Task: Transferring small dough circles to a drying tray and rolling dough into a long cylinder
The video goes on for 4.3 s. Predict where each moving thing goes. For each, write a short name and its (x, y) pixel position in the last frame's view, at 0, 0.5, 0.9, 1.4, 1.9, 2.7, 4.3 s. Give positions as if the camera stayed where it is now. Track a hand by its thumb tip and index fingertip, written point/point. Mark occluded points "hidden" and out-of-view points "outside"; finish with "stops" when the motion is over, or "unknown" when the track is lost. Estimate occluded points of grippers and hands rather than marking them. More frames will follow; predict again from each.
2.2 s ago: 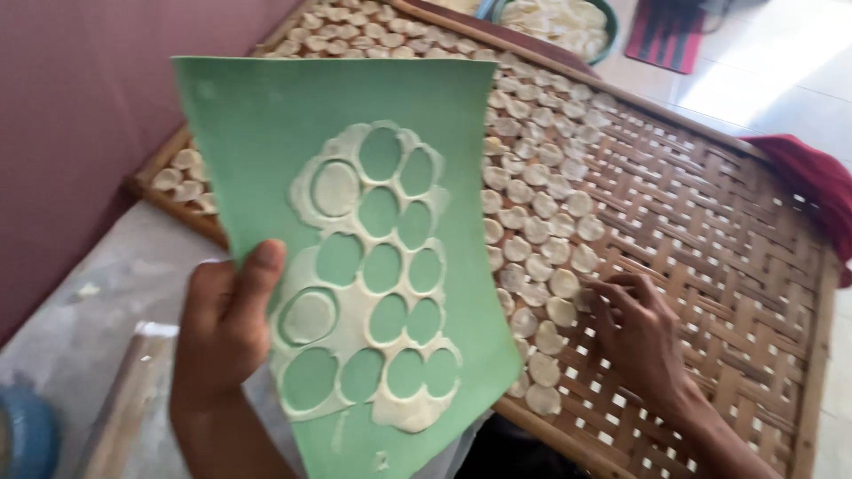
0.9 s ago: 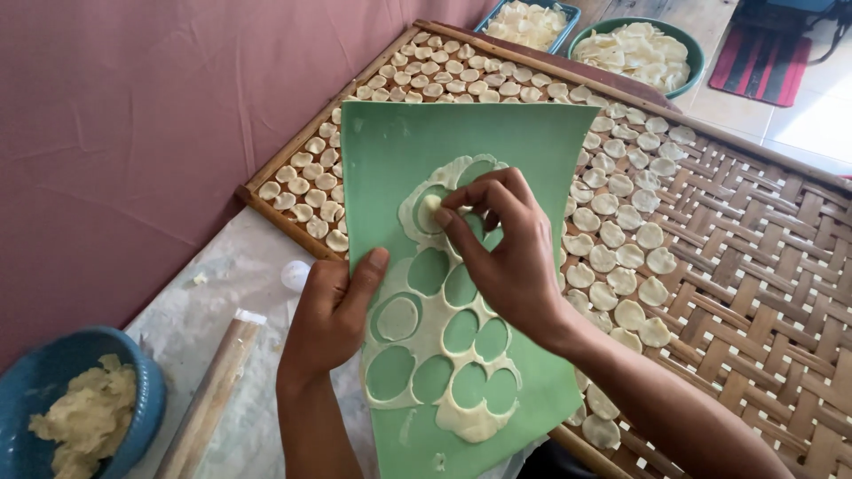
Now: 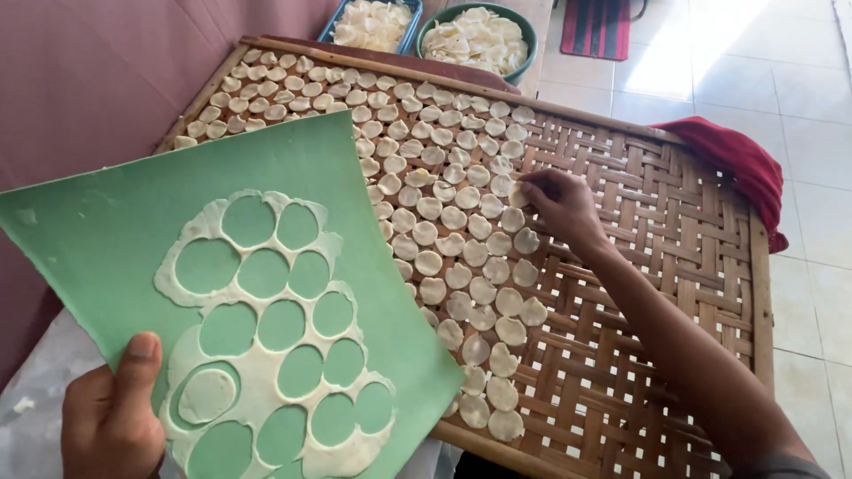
green plastic mat: (260, 306) (277, 309) (279, 321) (302, 313) (299, 312) (246, 284) (159, 329)
small dough circle: (519, 194) (493, 226) (493, 226) (493, 226) (493, 226) (493, 226) hidden
small dough circle: (206, 395) (220, 392) (202, 409) (223, 398) (227, 395) (539, 201) hidden
leftover dough sheet scraps: (273, 339) (283, 343) (260, 359) (257, 329) (264, 313) (257, 317) (139, 357)
left hand: (142, 353)/(170, 404) (159, 349)/(184, 397) (135, 365)/(144, 430) (172, 350)/(192, 408) (181, 343)/(198, 399) (123, 331)/(162, 386) outside
right hand: (525, 193)/(522, 183) (540, 200)/(537, 188) (518, 203)/(524, 190) (249, 405)/(217, 371) (239, 388)/(239, 377) (541, 193)/(537, 188) (398, 254)/(396, 251)

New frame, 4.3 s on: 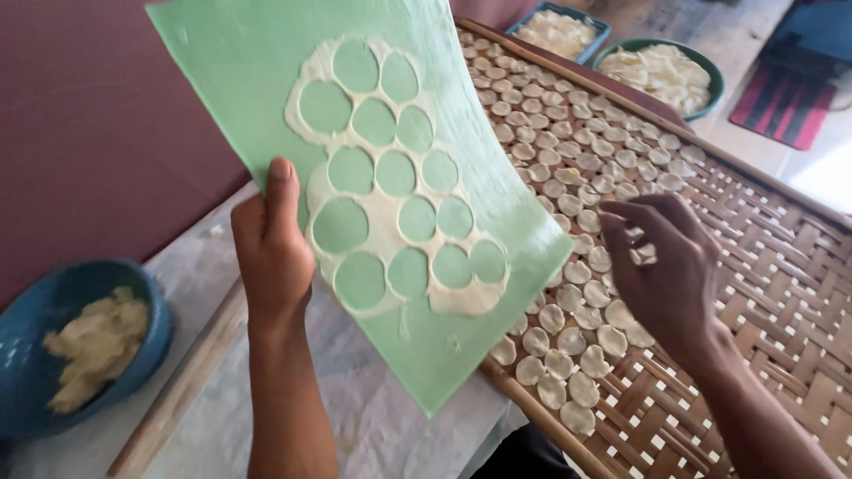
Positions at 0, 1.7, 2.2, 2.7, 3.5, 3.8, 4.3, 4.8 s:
green plastic mat: (379, 180) hidden (355, 395) (278, 406) (278, 406) (278, 406) (278, 406) (260, 402)
leftover dough sheet scraps: (386, 186) hidden (368, 398) (284, 416) stops
right hand: (607, 217)/(604, 214) (432, 342)/(433, 333) (315, 375)/(303, 363) (306, 372)/(292, 362) (302, 384)/(311, 374) (259, 361)/(256, 329) (310, 216)/(313, 190) (338, 298)/(347, 265)

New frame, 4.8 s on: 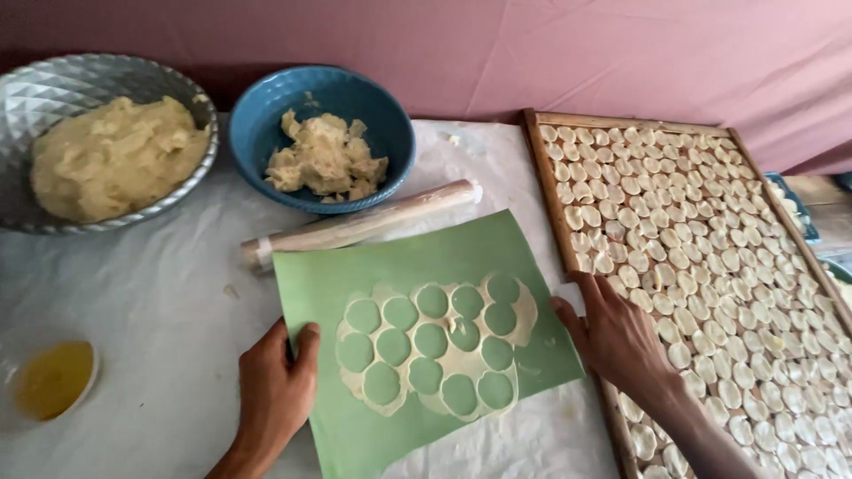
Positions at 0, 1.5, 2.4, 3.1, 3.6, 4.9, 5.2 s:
green plastic mat: (426, 339) (422, 330) (431, 332) (446, 323) (445, 326) (447, 321) (446, 317)
leftover dough sheet scraps: (433, 349) (437, 345) (428, 348) (398, 374) (402, 378) (422, 322) (447, 350)
small white round cutter: hidden (531, 290) (488, 260) (357, 311) (375, 316) (407, 365) (375, 431)
right hand: (558, 303)/(573, 279) (527, 296)/(543, 281) (484, 266)/(488, 229) (348, 326)/(343, 273) (377, 329)/(354, 277) (419, 370)/(384, 350) (382, 450)/(360, 413)

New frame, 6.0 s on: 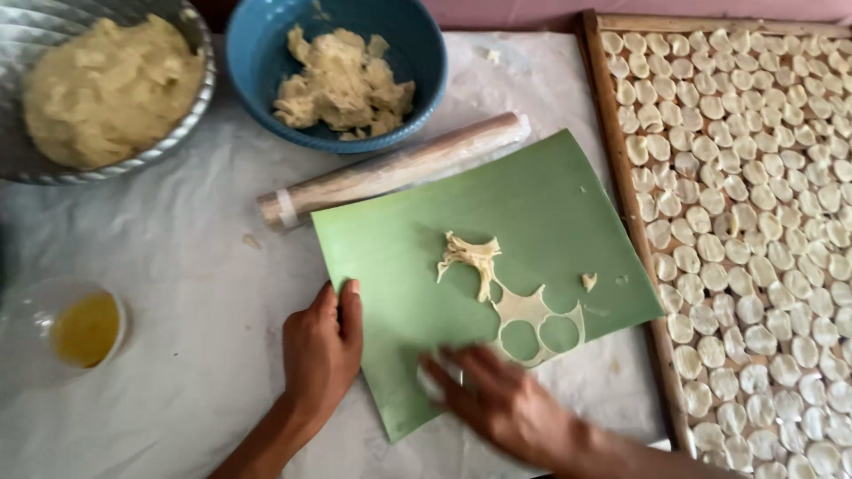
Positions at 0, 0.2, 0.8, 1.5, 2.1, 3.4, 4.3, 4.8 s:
green plastic mat: (479, 273) (485, 270) (493, 266) (491, 265) (492, 260) (509, 262) (514, 279) (518, 279)
leftover dough sheet scraps: (495, 286) (496, 280) (504, 271) (499, 263) (499, 263) (499, 261) (494, 259) (488, 255)
small white round cutter: (433, 379) (494, 338) (469, 360) (524, 321) (526, 356) (491, 373) stops
left hand: (354, 296)/(352, 303) (359, 291)/(352, 310) (363, 297)/(359, 299) (362, 296)/(357, 304) (362, 297)/(353, 317) (363, 294)/(355, 316) (364, 296)/(353, 325) (361, 294)/(353, 316)
right hand: (442, 400)/(422, 361) (555, 332)/(494, 329) (468, 385)/(460, 344) (531, 342)/(511, 321) (539, 380)/(514, 351) (615, 316)/(621, 310) (584, 292)/(588, 264) (532, 272)/(514, 241)

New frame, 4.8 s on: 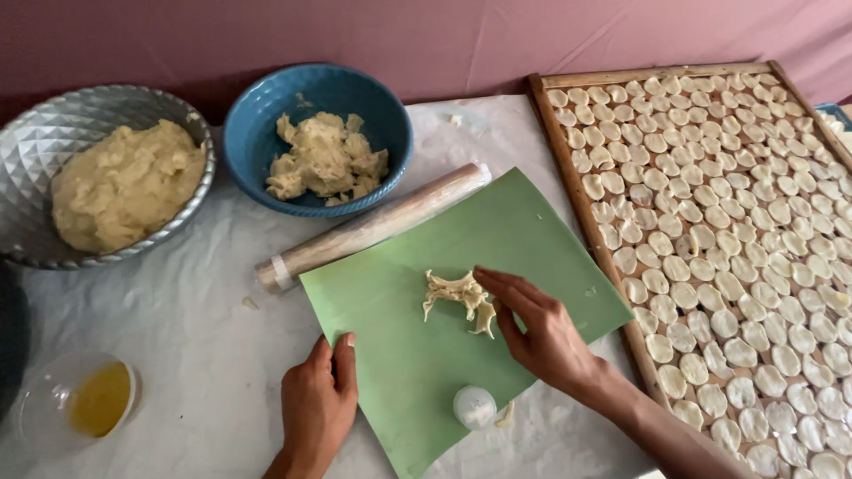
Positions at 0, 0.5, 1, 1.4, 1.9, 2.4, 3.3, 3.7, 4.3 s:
green plastic mat: (459, 317) (472, 330) (436, 340) stops
leftover dough sheet scraps: (459, 298) (458, 311) (433, 317) stops
left hand: (349, 347)/(344, 369) (350, 347)/(346, 364) (318, 335)/(279, 324) (255, 170)/(242, 163) (258, 141)/(257, 111) (245, 131)/(256, 107) (246, 132)/(266, 103) (264, 140)/(285, 123) (306, 163)/(295, 133)
right hand: (499, 309)/(478, 283) (466, 344)/(444, 311) (442, 300)/(431, 275) (318, 127)/(303, 99) (300, 123)/(301, 112) (304, 154)/(307, 154) (304, 150)/(300, 150) (303, 148)/(298, 135) (319, 141)/(310, 128)

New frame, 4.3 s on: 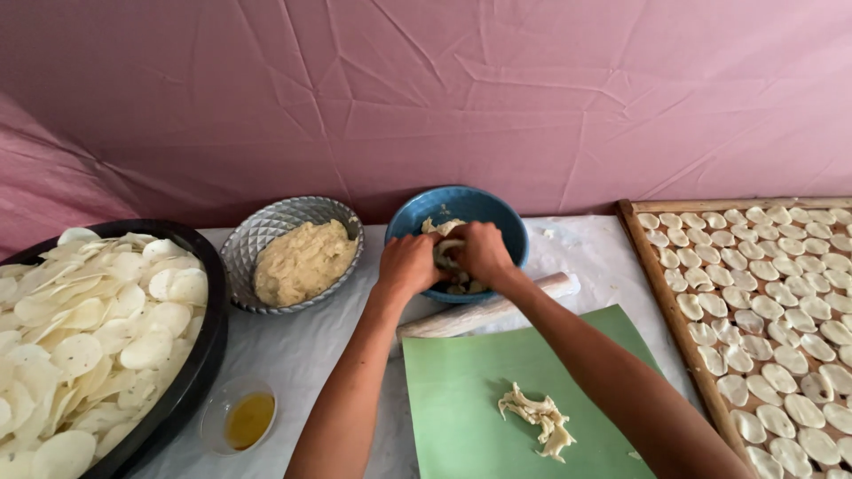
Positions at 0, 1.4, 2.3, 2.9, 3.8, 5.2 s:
leftover dough sheet scraps: (538, 418) (538, 418) (563, 444) (575, 433) (570, 438) (562, 445)
small lump of dough: (449, 249) (481, 222) (580, 453) (578, 427) hidden hidden
left hand: (445, 271)/(440, 247) (425, 248)/(428, 255) outside (445, 449)/(426, 416) (556, 447)/(547, 423) (560, 473)/(547, 423)
right hand: (456, 254)/(451, 244) (475, 231)/(478, 222) outside/(559, 413) outside (591, 449)/(579, 433) (570, 471)/(561, 419)

